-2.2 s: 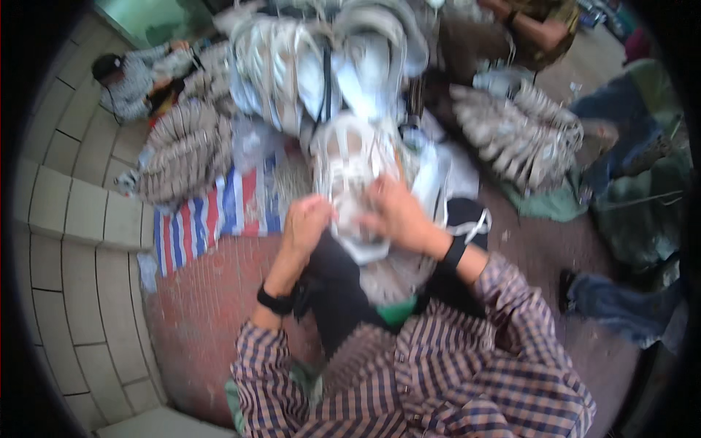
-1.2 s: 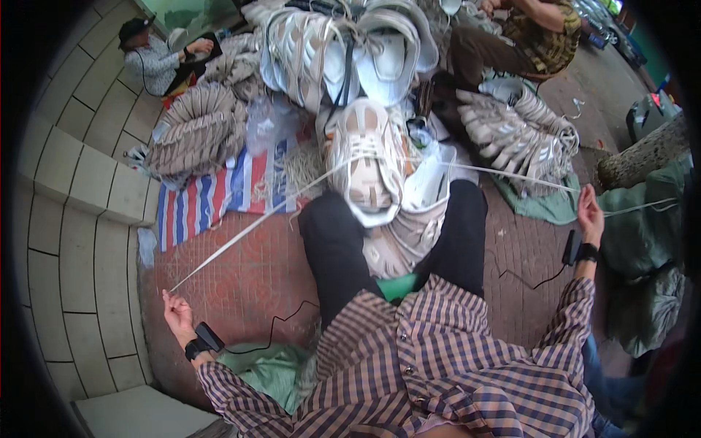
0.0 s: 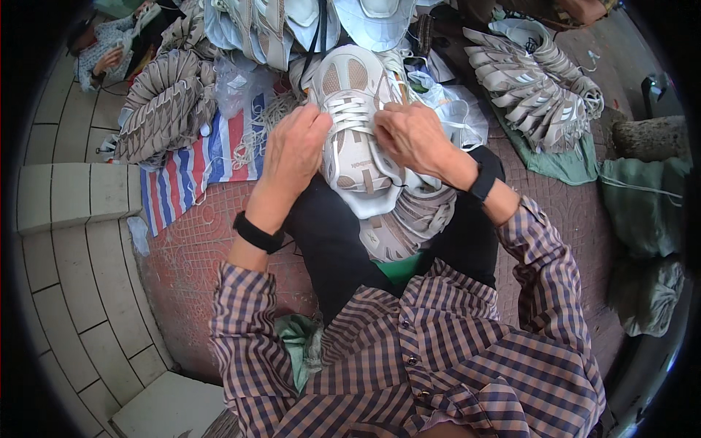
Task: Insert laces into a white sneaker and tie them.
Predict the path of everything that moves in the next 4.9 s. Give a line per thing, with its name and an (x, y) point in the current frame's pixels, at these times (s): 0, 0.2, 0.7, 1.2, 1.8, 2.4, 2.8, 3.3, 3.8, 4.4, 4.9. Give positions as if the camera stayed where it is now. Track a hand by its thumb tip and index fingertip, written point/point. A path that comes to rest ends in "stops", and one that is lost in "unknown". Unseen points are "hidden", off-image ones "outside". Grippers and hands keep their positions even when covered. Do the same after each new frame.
left hand: (319, 128)/(318, 125) (322, 126)/(323, 121) (336, 146)/(327, 130) (328, 159)/(343, 139) (341, 136)/(340, 130) (355, 217)/(354, 212) (351, 207)/(350, 200) (360, 213)/(365, 207) (332, 142)/(329, 138) (340, 135)/(341, 121) (344, 134)/(342, 117)
right hand: (382, 132)/(385, 129) (383, 125)/(390, 127) (376, 144)/(383, 126) (381, 151)/(378, 144) (384, 105)/(378, 108) (370, 139)/(366, 134) (364, 129)/(362, 121) (365, 130)/(359, 124) (338, 97)/(345, 97) (371, 147)/(365, 131) (372, 140)/(367, 128)

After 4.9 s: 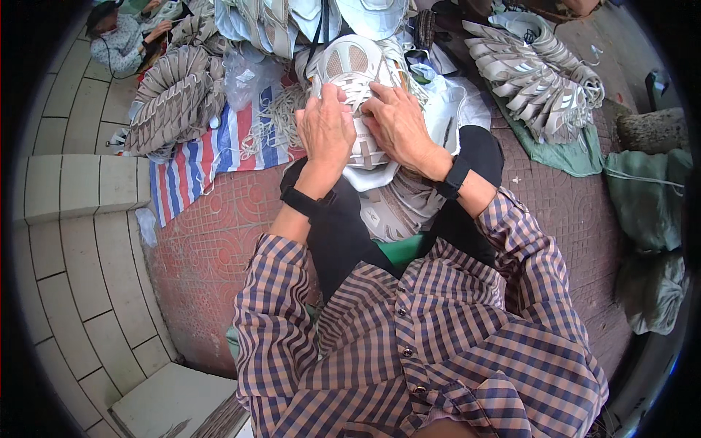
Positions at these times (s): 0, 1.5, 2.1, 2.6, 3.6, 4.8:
left hand: (346, 116)/(343, 98) (343, 112)/(337, 94) (341, 105)/(337, 103) (302, 130)/(299, 128) (337, 122)/(323, 105) (190, 230)/(190, 233)
right hand: (373, 121)/(368, 110) (369, 120)/(366, 108) (378, 108)/(379, 106) (465, 118)/(460, 120) (593, 195)/(594, 190) (386, 96)/(392, 90)

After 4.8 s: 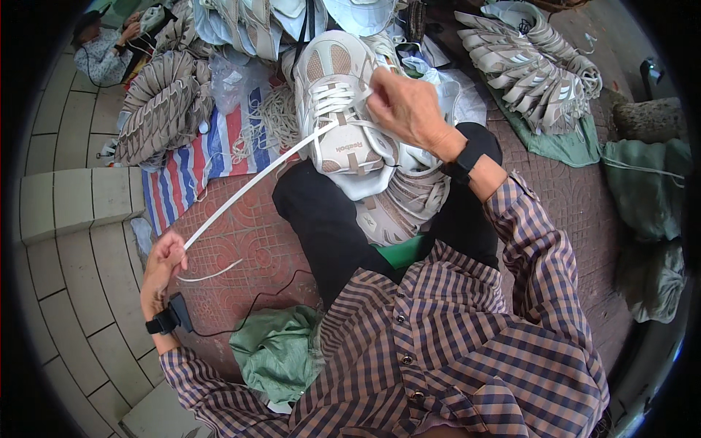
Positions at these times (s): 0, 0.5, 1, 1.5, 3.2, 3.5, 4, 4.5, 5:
white shoelace: (334, 104) (330, 106) (336, 99) (340, 100) (340, 103) (345, 99) (337, 97) (332, 103) (350, 100)
left hand: (184, 247)/(184, 250) (245, 181)/(243, 176) (325, 131)/(325, 123) (324, 130)/(323, 120) (328, 116)/(324, 115) (336, 127)/(328, 122) (332, 118)/(325, 117) (315, 116)/(311, 115) (288, 159)/(286, 153)
right hand: (374, 97)/(379, 91) (360, 124)/(374, 118) (361, 119)/(363, 112) (369, 125)/(366, 122) (362, 130)/(365, 137) (387, 129)/(394, 143) (358, 118)/(356, 112) (356, 133)/(360, 115) (380, 131)/(375, 114)

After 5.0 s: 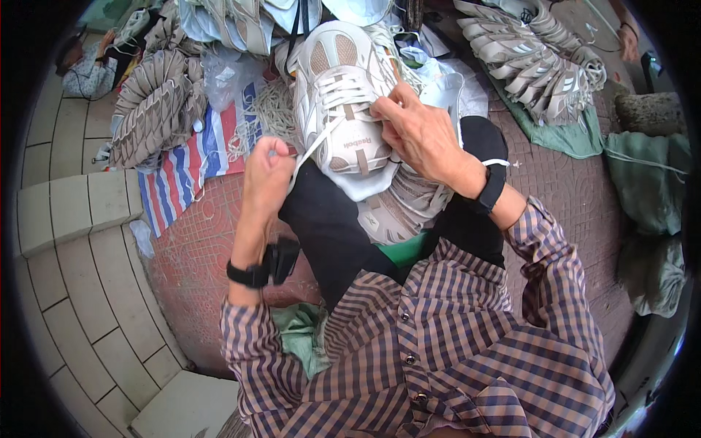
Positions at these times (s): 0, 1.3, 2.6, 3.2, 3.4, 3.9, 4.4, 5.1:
white shoelace: (342, 95) (332, 98) (337, 98) (334, 101) (333, 103) (328, 100) (329, 97) (329, 104)
left hand: (279, 161)/(276, 155) (309, 128)/(307, 124) (259, 146)/(260, 140) (307, 115)/(299, 116) (310, 118)/(305, 114) (315, 136)/(296, 115) (301, 141)/(303, 125) (353, 259)/(349, 258)
right hand: (376, 128)/(370, 110) (393, 106)/(386, 91) (384, 103)/(381, 106) (376, 105)/(376, 118) (371, 112)/(372, 123) (361, 134)/(368, 108) (381, 123)/(366, 115) (396, 233)/(393, 233)

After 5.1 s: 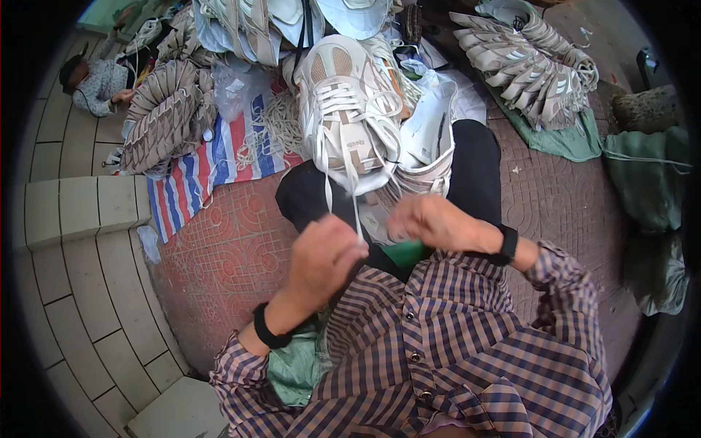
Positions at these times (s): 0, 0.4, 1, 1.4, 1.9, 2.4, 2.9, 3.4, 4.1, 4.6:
left hand: (359, 249)/(356, 247) (228, 133)/(231, 125) (279, 119)/(272, 107) (299, 126)/(298, 115) (356, 181)/(351, 171) (385, 138)/(382, 141) (240, 246)/(242, 246) (274, 211)/(276, 202) (318, 130)/(325, 120) (328, 118)/(320, 112)
right hand: (401, 227)/(398, 227) (339, 158)/(351, 149) (493, 254)/(497, 251) (502, 272)/(505, 271) (475, 220)/(467, 218) (386, 118)/(385, 110) (383, 101)/(386, 97) (345, 117)/(340, 109) (396, 167)/(400, 165) (384, 179)/(388, 173)

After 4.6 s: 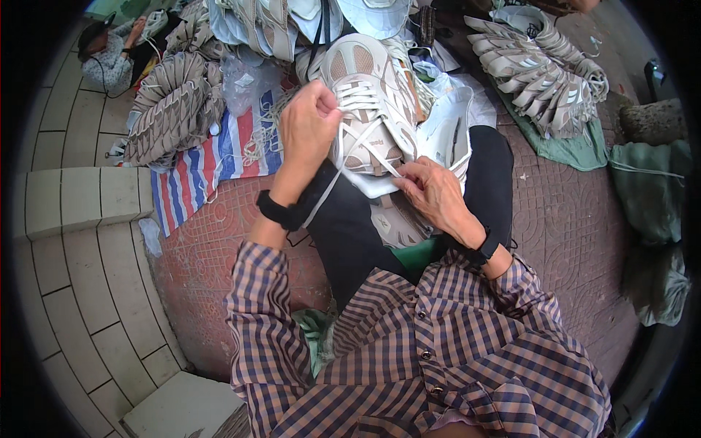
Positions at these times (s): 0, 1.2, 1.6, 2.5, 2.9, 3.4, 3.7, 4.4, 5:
left hand: (345, 117)/(337, 110) (350, 161)/(344, 152) (245, 138)/(248, 129) (316, 144)/(321, 141) (323, 133)/(321, 129) (334, 139)/(326, 127) (333, 142)/(339, 131) (346, 127)/(345, 112) (312, 119)/(314, 117)
right hand: (399, 182)/(403, 176) (487, 208)/(483, 203) (572, 145)/(562, 133) (398, 125)/(399, 135) (396, 123)/(400, 127) (401, 130)/(400, 116) (401, 137)/(390, 126) (368, 168)/(368, 166) (402, 225)/(410, 223)

